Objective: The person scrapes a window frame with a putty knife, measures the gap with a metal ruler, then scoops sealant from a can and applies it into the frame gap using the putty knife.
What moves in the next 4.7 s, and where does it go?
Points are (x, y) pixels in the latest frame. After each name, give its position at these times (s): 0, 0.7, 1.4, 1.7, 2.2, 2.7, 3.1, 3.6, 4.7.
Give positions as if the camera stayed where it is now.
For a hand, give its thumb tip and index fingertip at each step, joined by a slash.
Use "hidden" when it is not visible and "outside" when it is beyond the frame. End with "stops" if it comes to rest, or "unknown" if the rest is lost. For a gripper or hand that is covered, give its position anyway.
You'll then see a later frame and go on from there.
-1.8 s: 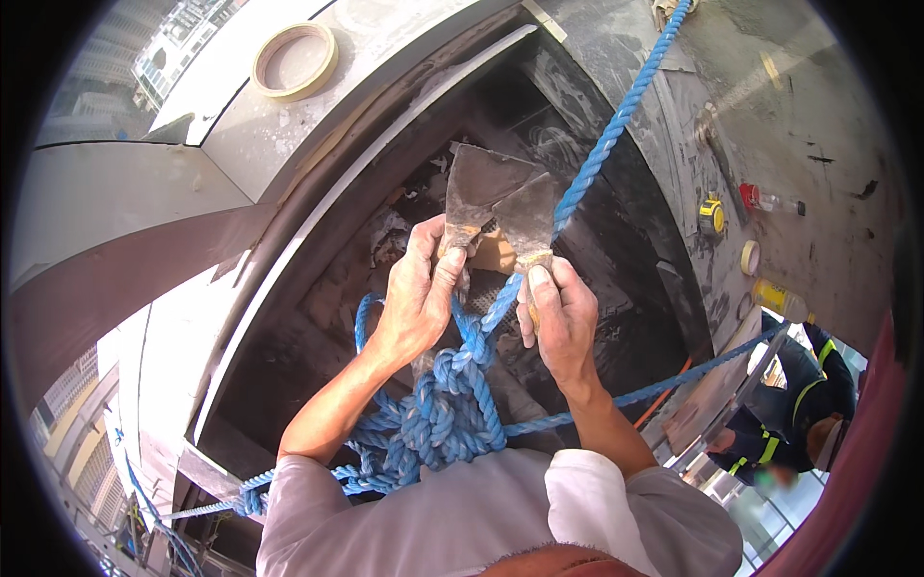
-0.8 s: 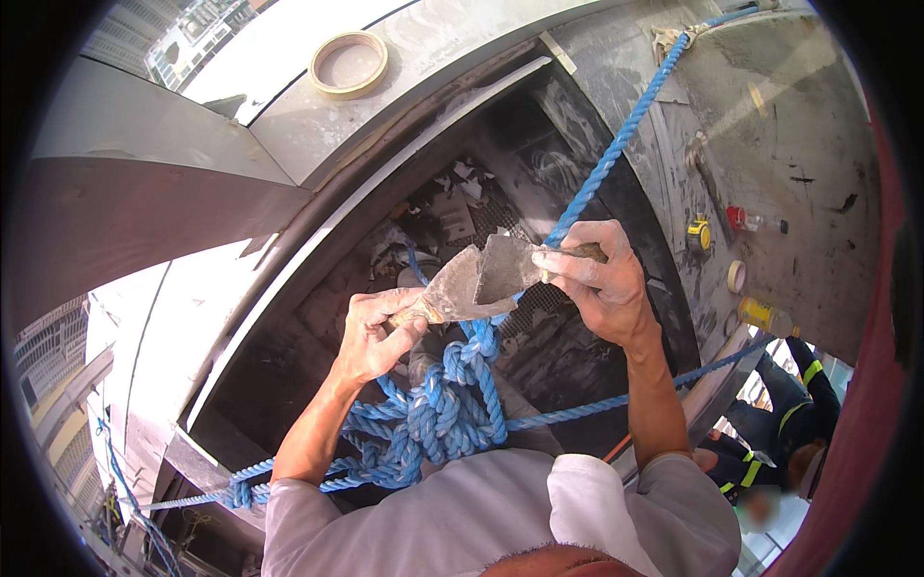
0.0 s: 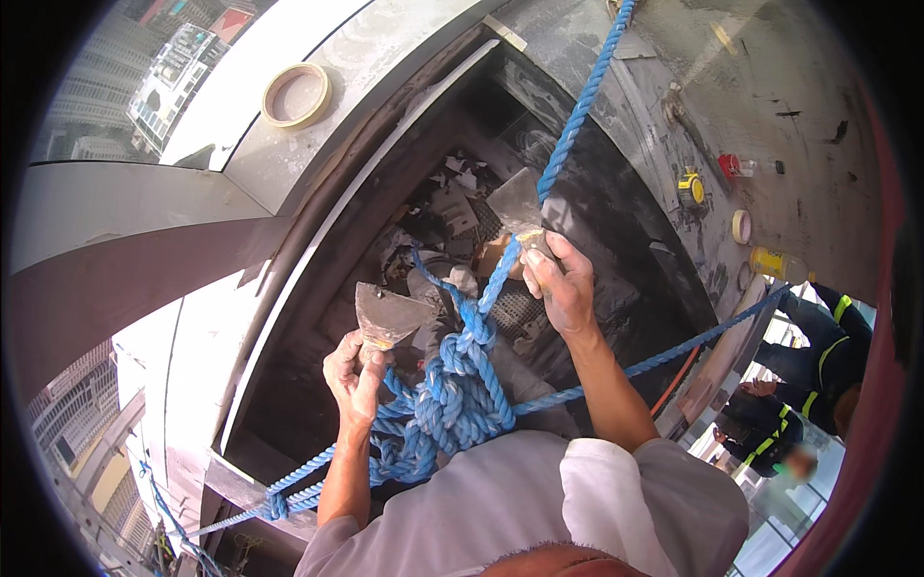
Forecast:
wide putty knife: (385, 323) (404, 247) (468, 243) (478, 226) (461, 209) (443, 181) (450, 207) (206, 253) (220, 250)
narrow putty knife: (524, 219) (532, 221) (523, 188) (531, 196) (574, 112) (523, 142) (516, 113) (541, 37) (530, 11)
left hand: (376, 356)/(379, 333) (404, 295)/(395, 270) (445, 282)/(448, 258) (456, 254)/(464, 226) (443, 243)/(445, 208) (430, 223)/(420, 192) (424, 257)/(418, 219) (207, 312)/(175, 278) (213, 303)/(186, 272)
right hand: (533, 255)/(525, 247) (561, 256)/(536, 241) (561, 228)/(542, 199) (572, 212)/(554, 183) (622, 144)/(602, 112) (568, 178)/(556, 143) (550, 153)/(543, 118) (570, 44)/(561, 32) (539, 4)/outside

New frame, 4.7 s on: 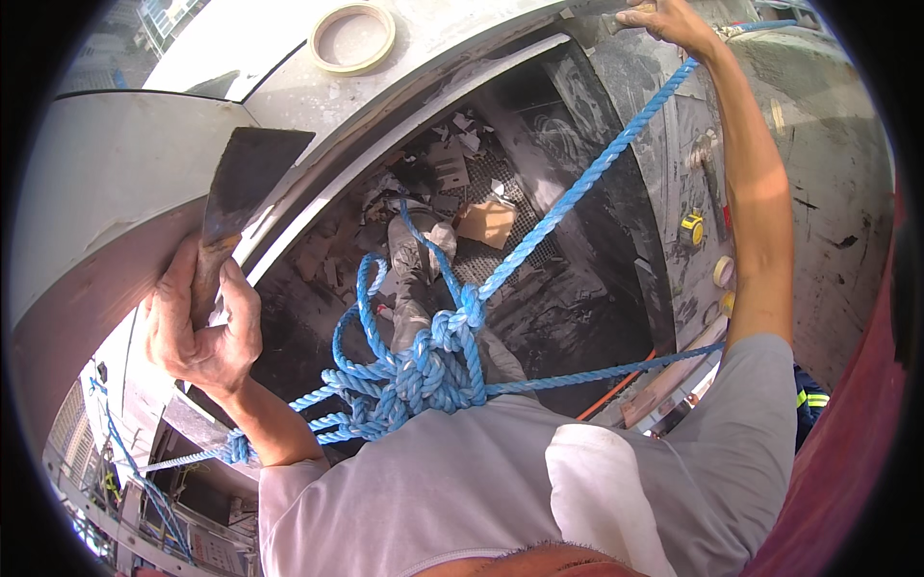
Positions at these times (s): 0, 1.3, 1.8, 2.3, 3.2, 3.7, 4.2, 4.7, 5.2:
wide putty knife: (235, 205) (240, 201) (244, 195) (335, 187) (401, 201) (228, 238) (223, 269) stops
narrow putty knife: (612, 20) (597, 14) (589, 18) (652, 77) (651, 151) (589, 77) (590, 58) stops
left hand: (221, 265)/(193, 229) (222, 265)/(193, 230) (221, 264)/(198, 227) (320, 256)/(304, 219) (361, 251)/(367, 216) (205, 288)/(182, 240) (205, 308)/(177, 262) stops
right hand: (625, 18)/(637, 11) (610, 6)/outside (600, 6)/outside (668, 85)/(682, 94) (650, 163)/(655, 132) (607, 101)/(614, 72) (601, 79)/(601, 50) stops

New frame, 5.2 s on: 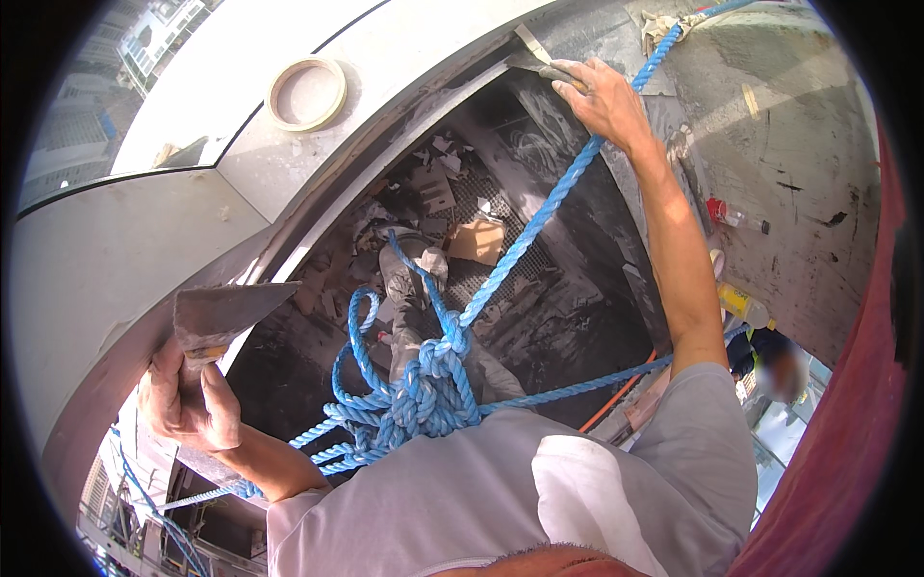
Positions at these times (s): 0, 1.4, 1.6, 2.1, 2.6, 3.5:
wide putty knife: (217, 323) (444, 292) (446, 301) (435, 239) (475, 305) (428, 313)
narrow putty knife: (547, 69) (507, 304) (527, 297) (549, 282) (566, 261) (582, 279)
left hand: (206, 363)/(178, 324) (412, 326)/(421, 312) (414, 339)/(425, 313) (423, 289)/(425, 263) (441, 334)/(442, 311) (420, 344)/(411, 336)
right hand: (561, 85)/(557, 61) (549, 313)/(540, 305) (565, 307)/(559, 301) (567, 323)/(551, 297) (580, 310)/(567, 282) (584, 297)/(546, 296)

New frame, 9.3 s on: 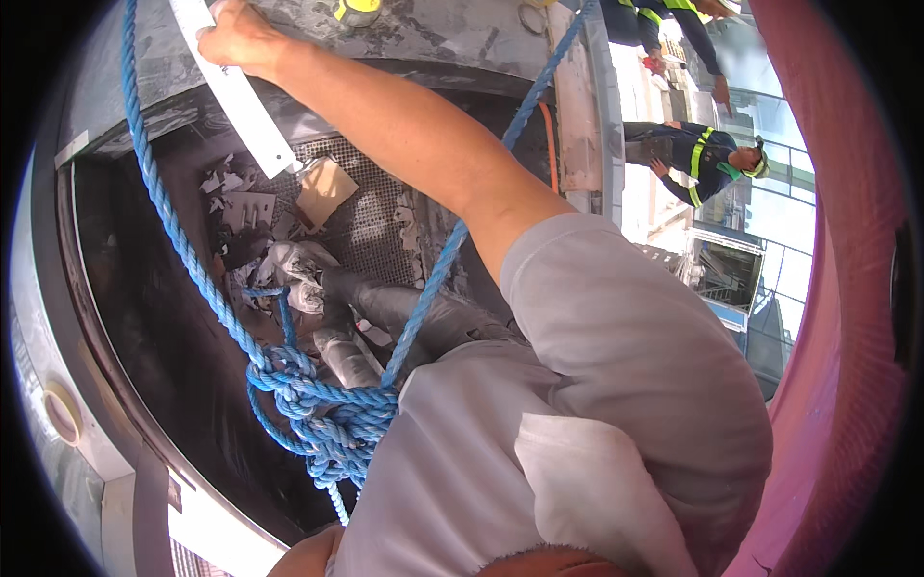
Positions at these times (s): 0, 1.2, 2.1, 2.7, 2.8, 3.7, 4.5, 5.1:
wide putty knife: hidden outside (441, 296) (425, 302) (422, 303) (439, 338) (432, 323) (588, 148)
narrow putty knife: hidden outside (488, 254) (468, 296) (467, 296) (466, 300) (507, 250) (609, 165)
metal L-shaped square ruler: (240, 95) (227, 14) stops
right hand: (200, 39)/(210, 30) (516, 280)/(513, 267) (488, 268)/(474, 263) (483, 305)/(474, 304) (481, 304)/(474, 304) (480, 289)/(480, 299) (509, 268)/(496, 258) (610, 174)/(612, 167)

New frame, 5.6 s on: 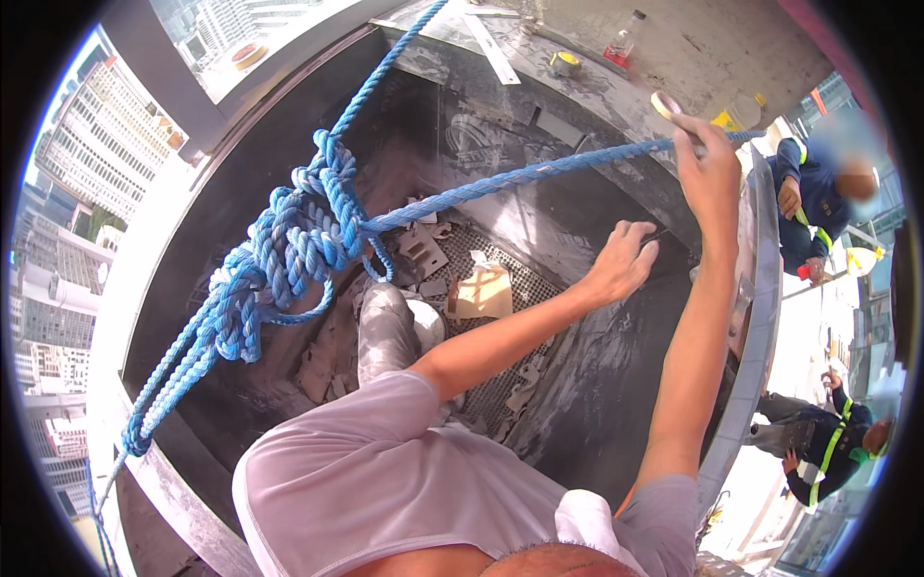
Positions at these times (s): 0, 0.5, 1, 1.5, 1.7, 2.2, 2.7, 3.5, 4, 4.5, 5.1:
metal L-shaped square ruler: (491, 48) (491, 48) (366, 166) (222, 414) (273, 502) (265, 406) (300, 418) (243, 495) (208, 557) (173, 188) (209, 445)
left hand: (653, 248)/(648, 227) (335, 363)/(331, 358) (340, 396)/(331, 389) (282, 509)/(220, 495) (289, 508)/(263, 504) (266, 446)/(264, 431) (245, 449)/(273, 432) (181, 532)/(184, 545) (187, 530)/(190, 536) (190, 533)/(191, 541) (191, 538)/(190, 545)
right hand: (681, 131)/(679, 114) (506, 74)/(513, 54) outside (335, 460)/(290, 438) (354, 478)/(327, 469) (257, 416)/(256, 419) (239, 420)/(238, 419) (219, 496)/(219, 487) (177, 557)/(177, 556) (45, 240)/(43, 232) (173, 419)/(184, 425)

